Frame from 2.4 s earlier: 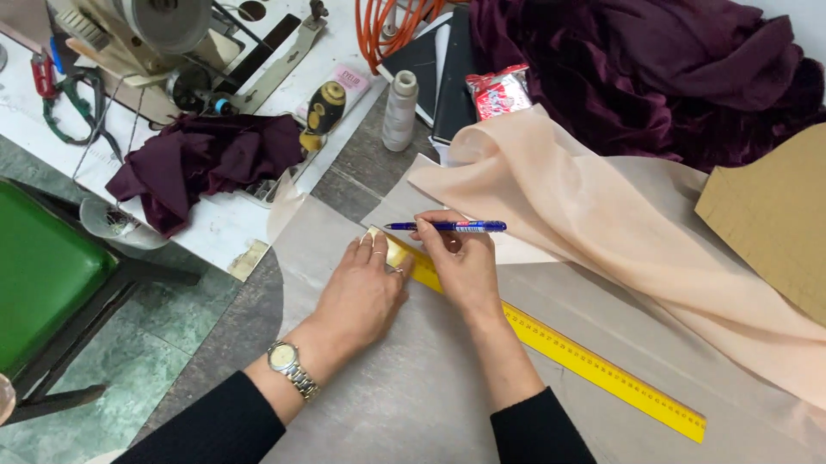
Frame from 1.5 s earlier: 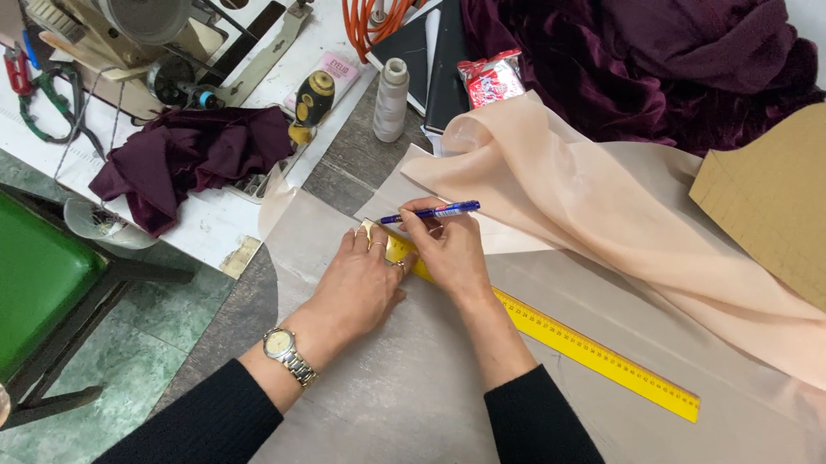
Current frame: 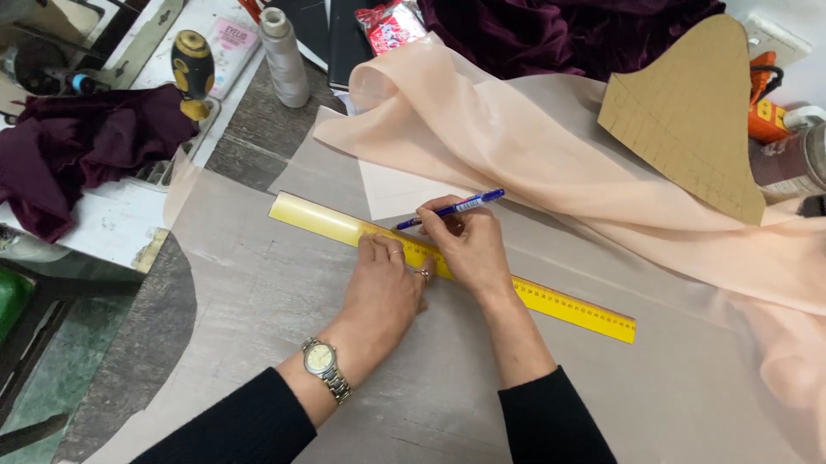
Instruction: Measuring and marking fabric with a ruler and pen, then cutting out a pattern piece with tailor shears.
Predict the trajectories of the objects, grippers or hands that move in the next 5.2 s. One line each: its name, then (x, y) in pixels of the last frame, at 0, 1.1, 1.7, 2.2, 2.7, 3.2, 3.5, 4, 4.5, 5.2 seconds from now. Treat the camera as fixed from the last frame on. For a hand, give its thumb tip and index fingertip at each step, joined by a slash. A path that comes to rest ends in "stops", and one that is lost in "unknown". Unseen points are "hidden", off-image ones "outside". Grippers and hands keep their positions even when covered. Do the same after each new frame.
yellow ruler: (452, 267) (435, 263) (429, 267) (415, 262) (433, 263) (428, 261) (433, 259) (462, 271) (412, 257) (435, 265)
blue ballpoint pen: (449, 210) (613, 266) (582, 260) (686, 298) (670, 287) (736, 321) (622, 328) (601, 326) (596, 333) (606, 340)
left hand: (425, 297)/(421, 263) (424, 293)/(435, 266) (525, 343)/(531, 306) (525, 349)/(536, 301) (576, 374)/(567, 318) (575, 370)/(550, 319) (525, 314)/(519, 294) (253, 214)/(269, 216) (253, 199)/(251, 198) (272, 192)/(261, 196)
right hand: (420, 215)/(416, 214) (579, 267)/(570, 268) (554, 262)/(548, 263) (656, 300)/(647, 299) (640, 289)/(631, 290) (699, 314)/(690, 318) (626, 342)/(618, 318) (602, 339)/(600, 334) (602, 347)/(592, 332) (609, 352)/(607, 345)

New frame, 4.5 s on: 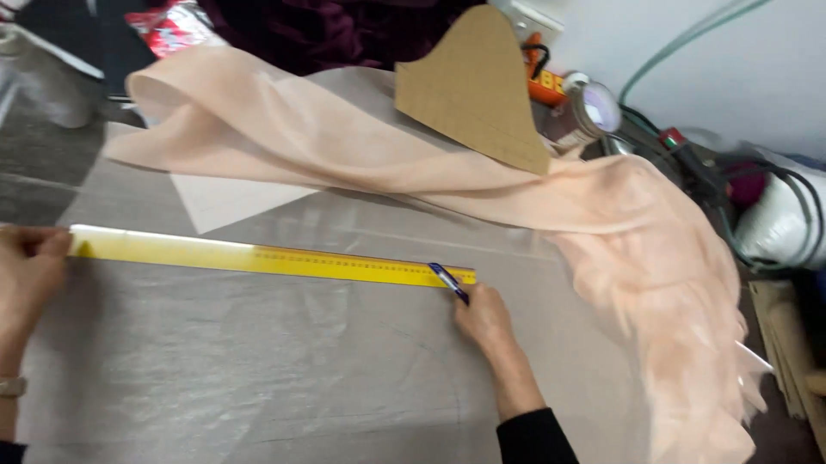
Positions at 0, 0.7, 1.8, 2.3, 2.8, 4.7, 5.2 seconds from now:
yellow ruler: (274, 260) (289, 263) (268, 463) (345, 426) (419, 399) (443, 282) (443, 283)
blue ballpoint pen: (456, 289) (463, 292) (581, 423) (626, 433) (683, 445) hidden hidden
right hand: (461, 300)/(454, 289) (465, 302)/(465, 296) (546, 418)/(541, 418) (601, 413)/(594, 417) (659, 425)/(649, 426) unknown

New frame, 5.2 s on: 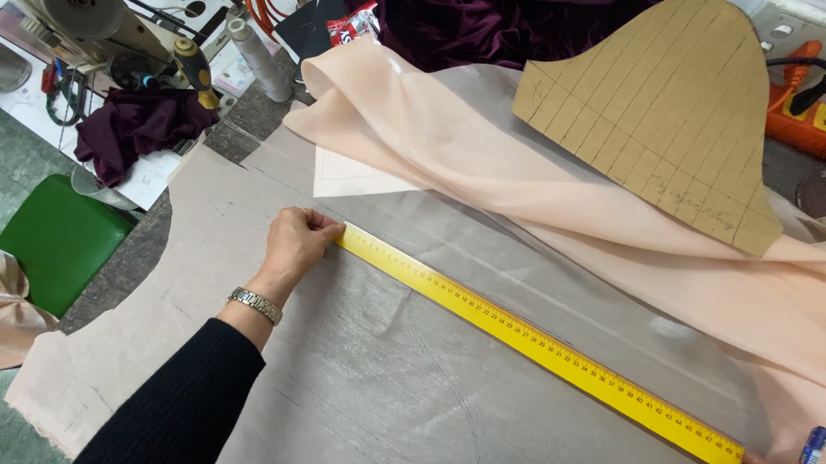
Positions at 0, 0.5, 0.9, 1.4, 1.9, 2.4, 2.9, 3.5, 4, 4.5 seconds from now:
yellow ruler: (532, 343) (524, 341) (493, 323) (488, 317) (487, 316) (492, 312) (484, 314) (474, 305) (486, 307) (486, 306)
left hand: (341, 231)/(335, 232) (339, 230)/(333, 230) (335, 225)/(326, 230) (336, 220)/(325, 227) (334, 220)/(321, 226) (450, 315)/(458, 313) (480, 347)/(481, 313) (417, 292)/(417, 264) (351, 256)/(348, 236) (350, 256)/(351, 237)

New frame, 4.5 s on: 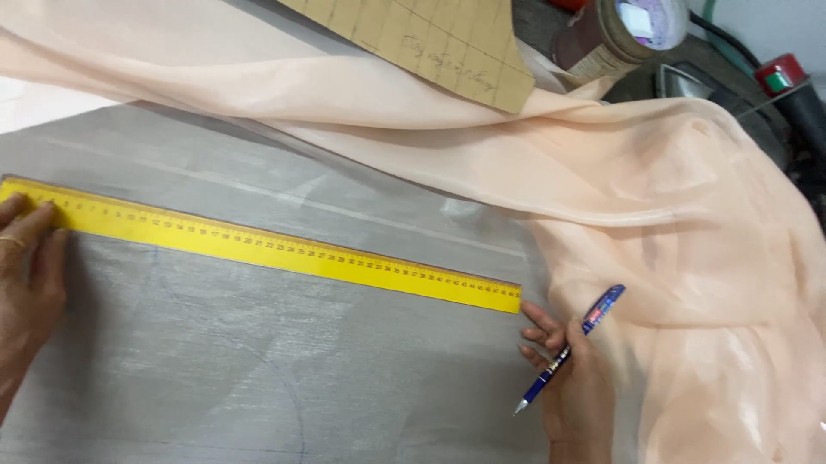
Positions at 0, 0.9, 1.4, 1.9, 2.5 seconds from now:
blue ballpoint pen: (569, 348) (569, 349) (572, 349) (494, 254) (459, 243)
left hand: (58, 233)/(44, 206) (53, 231)/(43, 204) (52, 229)/(46, 206) (341, 303)/(352, 268) (417, 302)/(436, 265)
right hand: (574, 317)/(556, 348) (573, 318)/(551, 347) (576, 322)/(552, 346) (470, 244)/(455, 246) (429, 238)/(422, 248)

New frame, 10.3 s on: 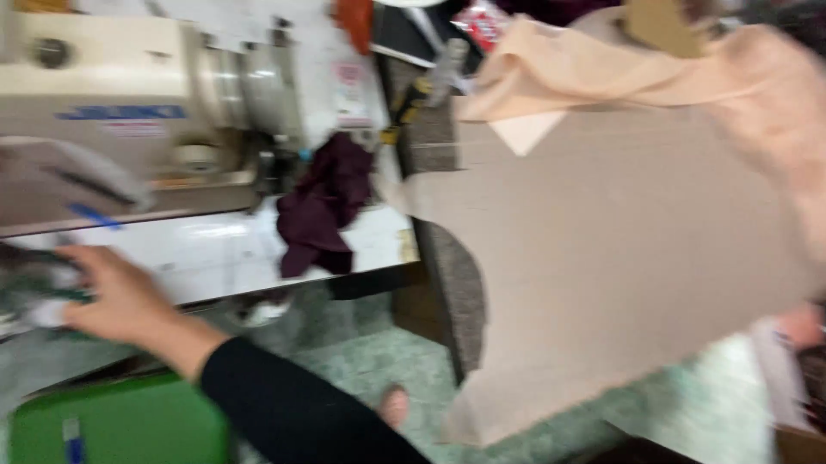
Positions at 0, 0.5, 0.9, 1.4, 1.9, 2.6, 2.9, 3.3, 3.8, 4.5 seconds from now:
blue ballpoint pen: hidden (131, 425) (421, 398) (456, 377) (458, 341) (609, 380) (609, 371) (620, 368) (619, 302) (610, 297)
green-handled tailor shears: (32, 273) (276, 355) outside outside outside outside outside outside (708, 445) (697, 443)
right hand: (73, 307)/(63, 243) (323, 408)/(315, 346) outside outside outside outside outside outside (706, 447)/outside (697, 446)/(677, 458)

